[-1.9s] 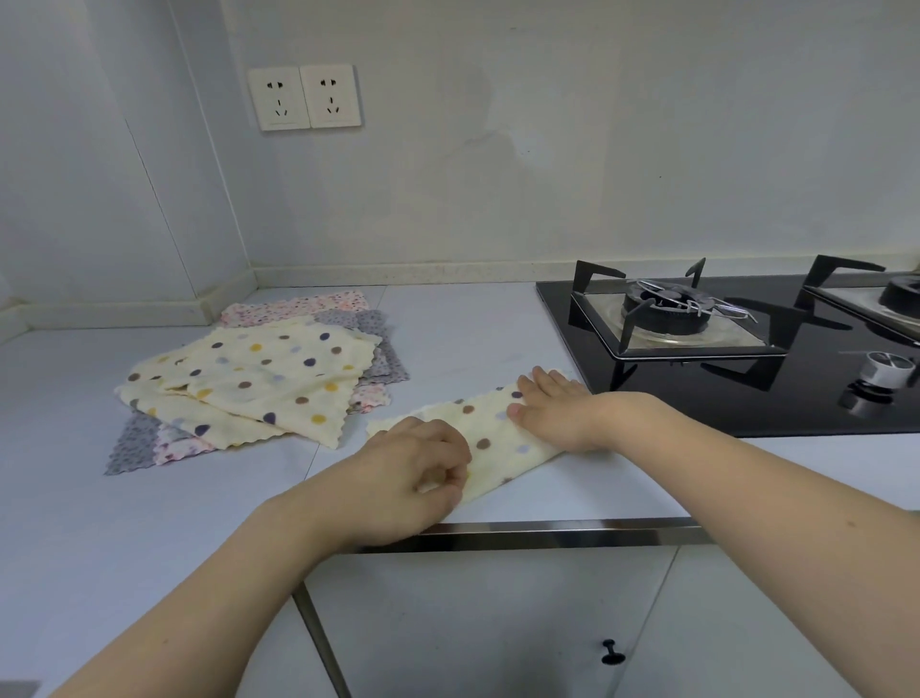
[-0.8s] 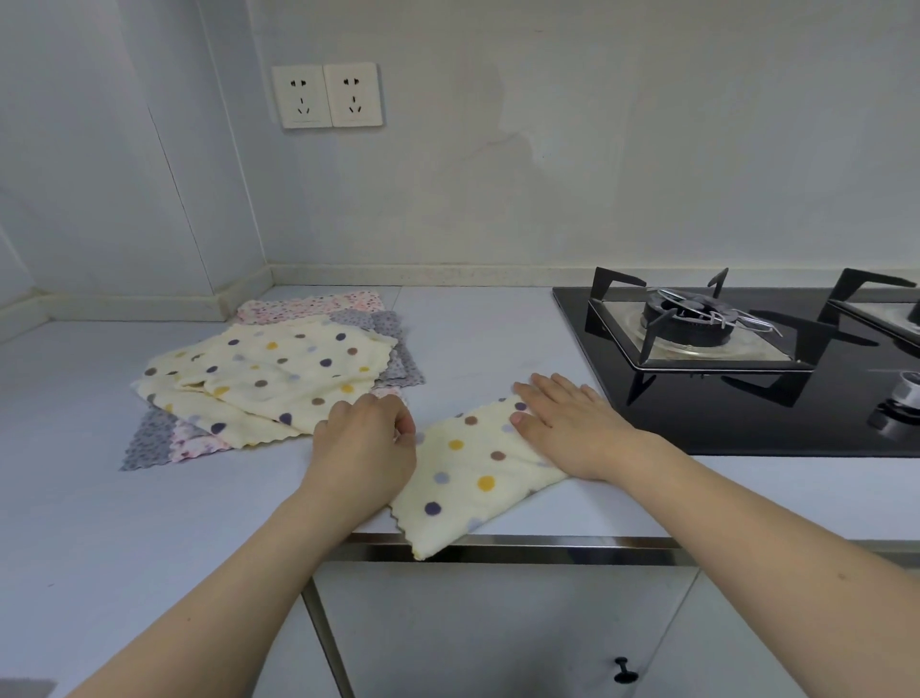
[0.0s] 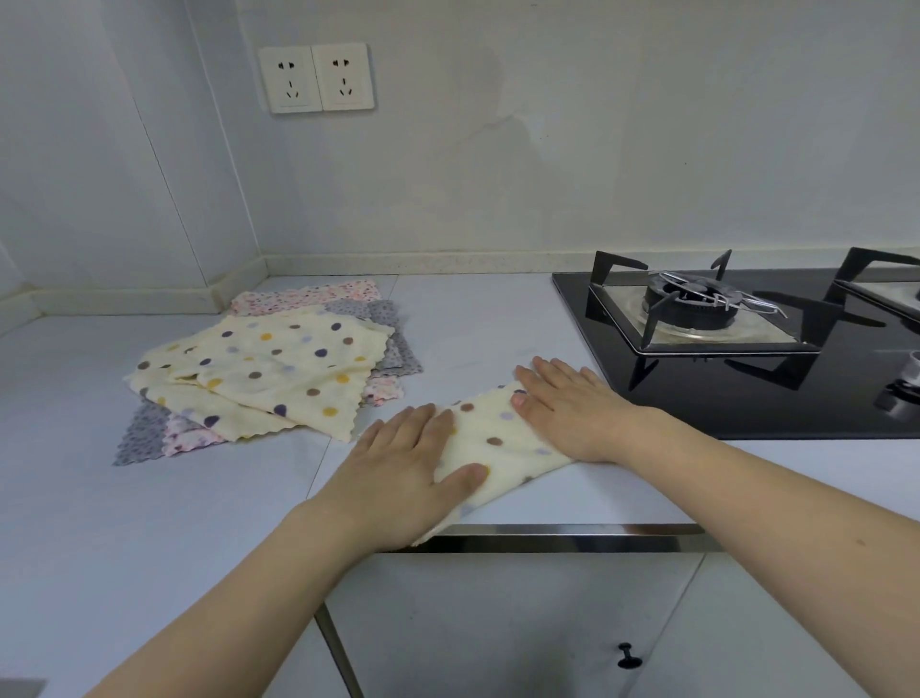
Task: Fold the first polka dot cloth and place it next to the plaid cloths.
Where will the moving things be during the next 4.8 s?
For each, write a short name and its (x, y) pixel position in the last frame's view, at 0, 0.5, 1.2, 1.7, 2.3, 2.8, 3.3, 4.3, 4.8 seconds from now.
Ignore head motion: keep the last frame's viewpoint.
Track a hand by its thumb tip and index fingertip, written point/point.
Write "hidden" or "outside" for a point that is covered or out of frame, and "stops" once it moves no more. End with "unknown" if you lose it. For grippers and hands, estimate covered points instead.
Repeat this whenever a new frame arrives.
cream polka dot cloth: (489, 446) (477, 443) (489, 420) (495, 447) (498, 436) (501, 430) (536, 434) (528, 453) (580, 405)
left hand: (477, 460)/(453, 407) (395, 430)/(420, 412) (377, 425)/(419, 424) (389, 536)/(434, 472) (462, 377)/(446, 404) (482, 384)/(455, 385) (538, 469)/(523, 440) (521, 462)/(517, 467) (538, 326)/(542, 355)
right hand: (520, 393)/(517, 365) (509, 385)/(501, 353) (457, 564)/(462, 486) (556, 549)/(535, 537) (556, 388)/(554, 410) (556, 393)/(553, 392) (579, 432)/(571, 420) (567, 435)/(583, 440) (642, 345)/(659, 323)

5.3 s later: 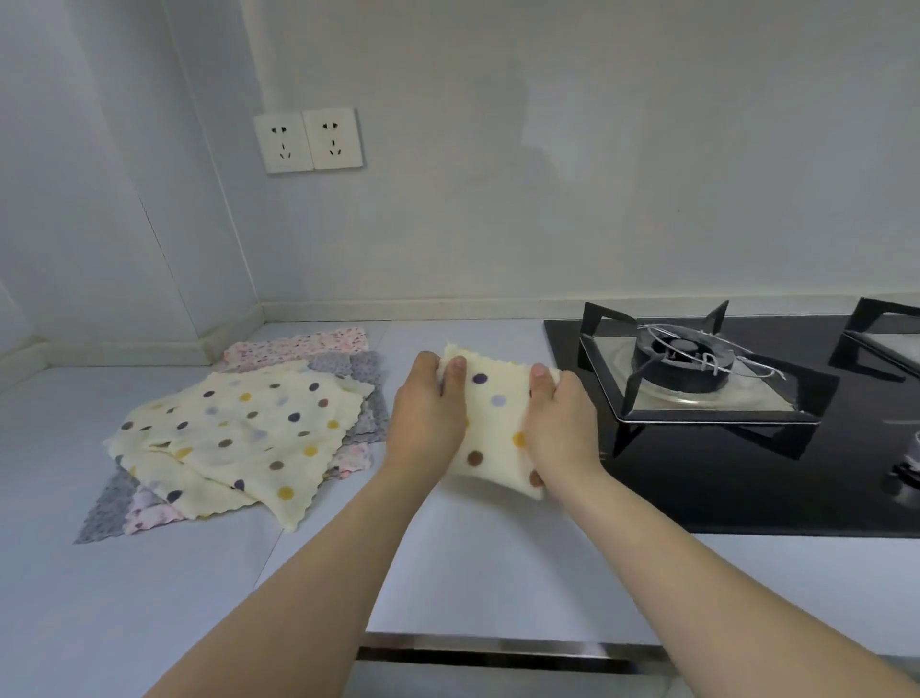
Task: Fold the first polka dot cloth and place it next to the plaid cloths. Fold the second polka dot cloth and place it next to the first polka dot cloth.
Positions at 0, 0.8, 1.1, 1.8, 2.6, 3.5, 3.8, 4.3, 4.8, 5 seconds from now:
cream polka dot cloth: (496, 422) (706, 291) (851, 283) outside outside outside outside stops
left hand: (450, 355)/(444, 385) (660, 186)/(660, 219) (821, 166)/(799, 202) outside outside outside outside outside outside/(891, 222) (843, 210)/(797, 197)
right hand: (547, 361)/(535, 386) (784, 181)/(752, 217) outside/(906, 231) outside outside outside outside outside outside outside/(890, 205)

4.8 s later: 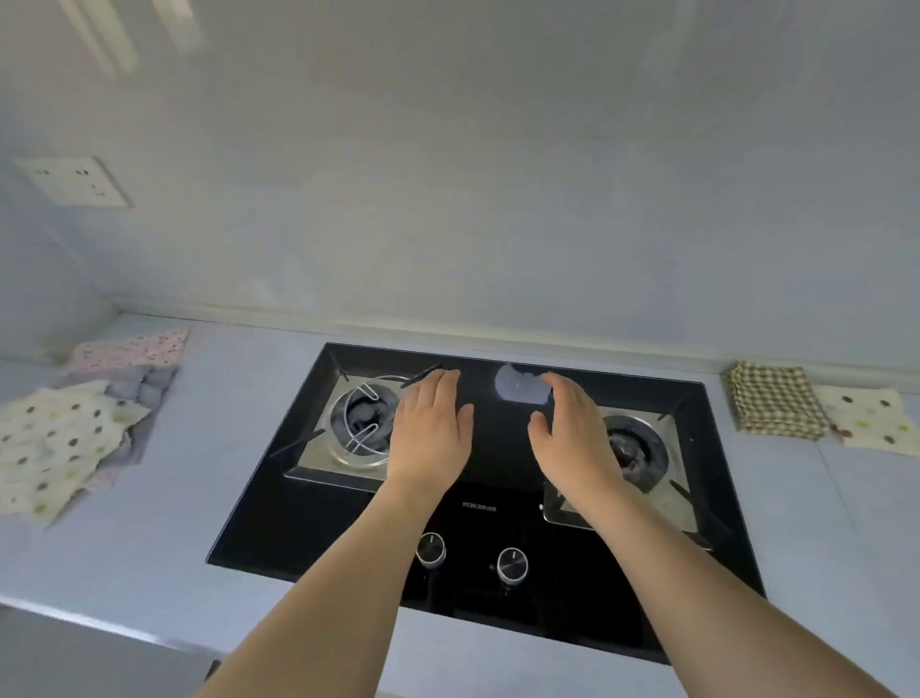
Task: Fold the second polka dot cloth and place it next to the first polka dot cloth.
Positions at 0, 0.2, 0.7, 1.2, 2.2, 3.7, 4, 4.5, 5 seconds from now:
cream polka dot cloth: (55, 443) (55, 443) (55, 443) (42, 441) outside (115, 510) (117, 514) (103, 515) (92, 534)
left hand: (464, 406)/(452, 377) (377, 381)/(371, 351) (143, 389)/(149, 361) (53, 467)/(53, 471) outside (7, 563)/(32, 557) (22, 579)/(51, 560) outside/(5, 538) outside
right hand: (536, 411)/(543, 372) (431, 407)/(440, 369) (207, 388)/(217, 357) (90, 426)/(75, 420) outside (162, 522)/(160, 518) (165, 529)/(161, 519) (139, 526)/(135, 530) (142, 517)/(149, 516)

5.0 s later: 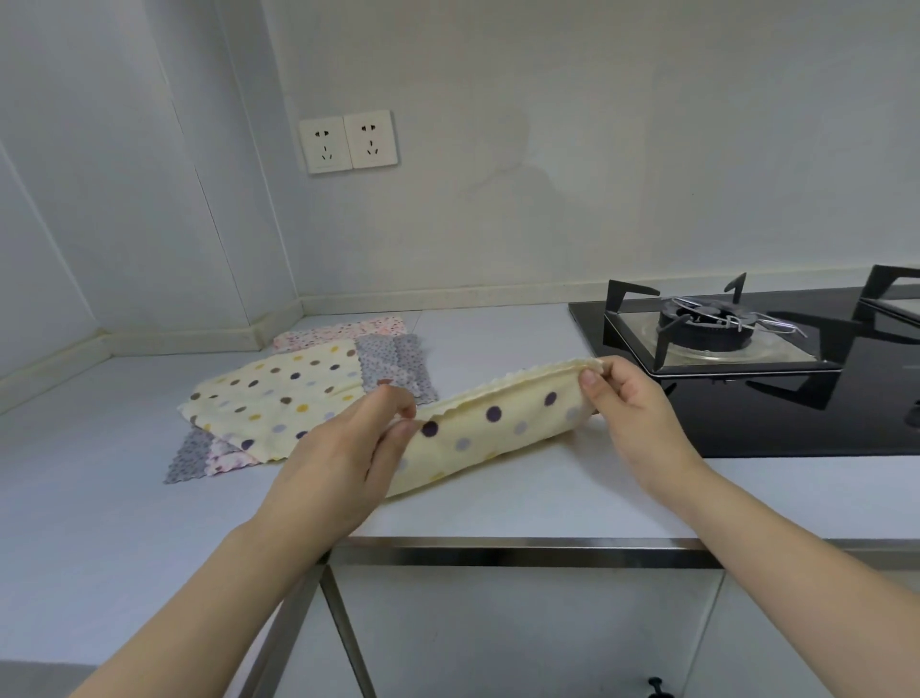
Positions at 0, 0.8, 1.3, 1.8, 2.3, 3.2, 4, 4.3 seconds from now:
cream polka dot cloth: (486, 426) (525, 447) (478, 476) (473, 478) (494, 449) (484, 472) (486, 450) (488, 447)
left hand: (411, 425)/(409, 422) (458, 450)/(434, 428) (403, 459)/(406, 458) (385, 456)/(379, 474) (484, 499)/(456, 477) (413, 493)/(414, 471) (437, 415)/(423, 440) (439, 409)/(431, 426)
right hand: (584, 370)/(573, 384) (600, 277)/(593, 301) (484, 374)/(488, 348) (474, 434)/(485, 390) (525, 410)/(520, 383) (534, 427)/(514, 396) (529, 400)/(549, 429) (517, 400)/(528, 414)

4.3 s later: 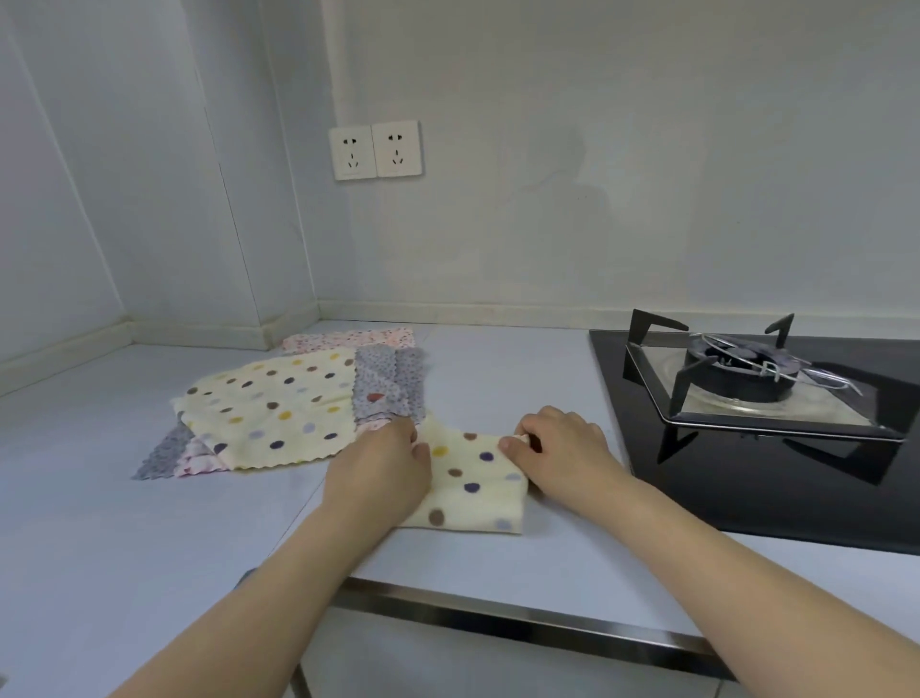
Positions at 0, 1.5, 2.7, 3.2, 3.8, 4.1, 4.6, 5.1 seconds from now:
cream polka dot cloth: (467, 482) (530, 467) (919, 75) outside outside outside outside outside
left hand: (418, 433)/(407, 451) (460, 405)/(465, 446) (804, 83)/(808, 118) outside outside outside outside outside
right hand: (505, 433)/(518, 450) (595, 392)/(577, 435) outside outside outside outside outside outside

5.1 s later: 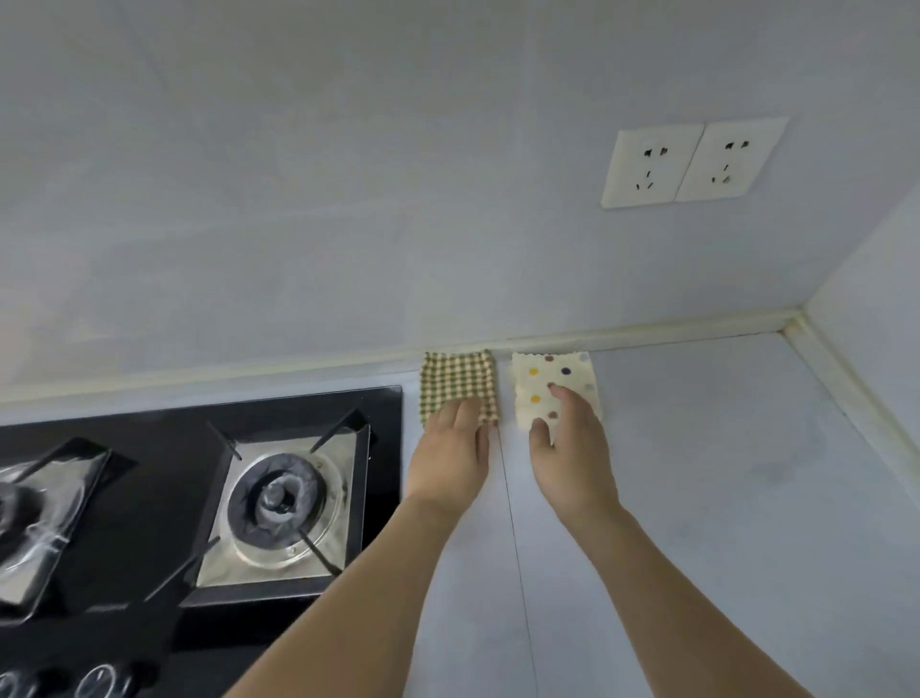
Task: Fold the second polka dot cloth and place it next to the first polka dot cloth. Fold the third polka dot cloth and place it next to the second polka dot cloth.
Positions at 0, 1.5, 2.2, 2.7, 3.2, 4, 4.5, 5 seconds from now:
left hand: (481, 423)/(479, 401) outside outside outside outside outside outside outside
right hand: (541, 420)/(554, 389) outside outside outside outside outside outside outside

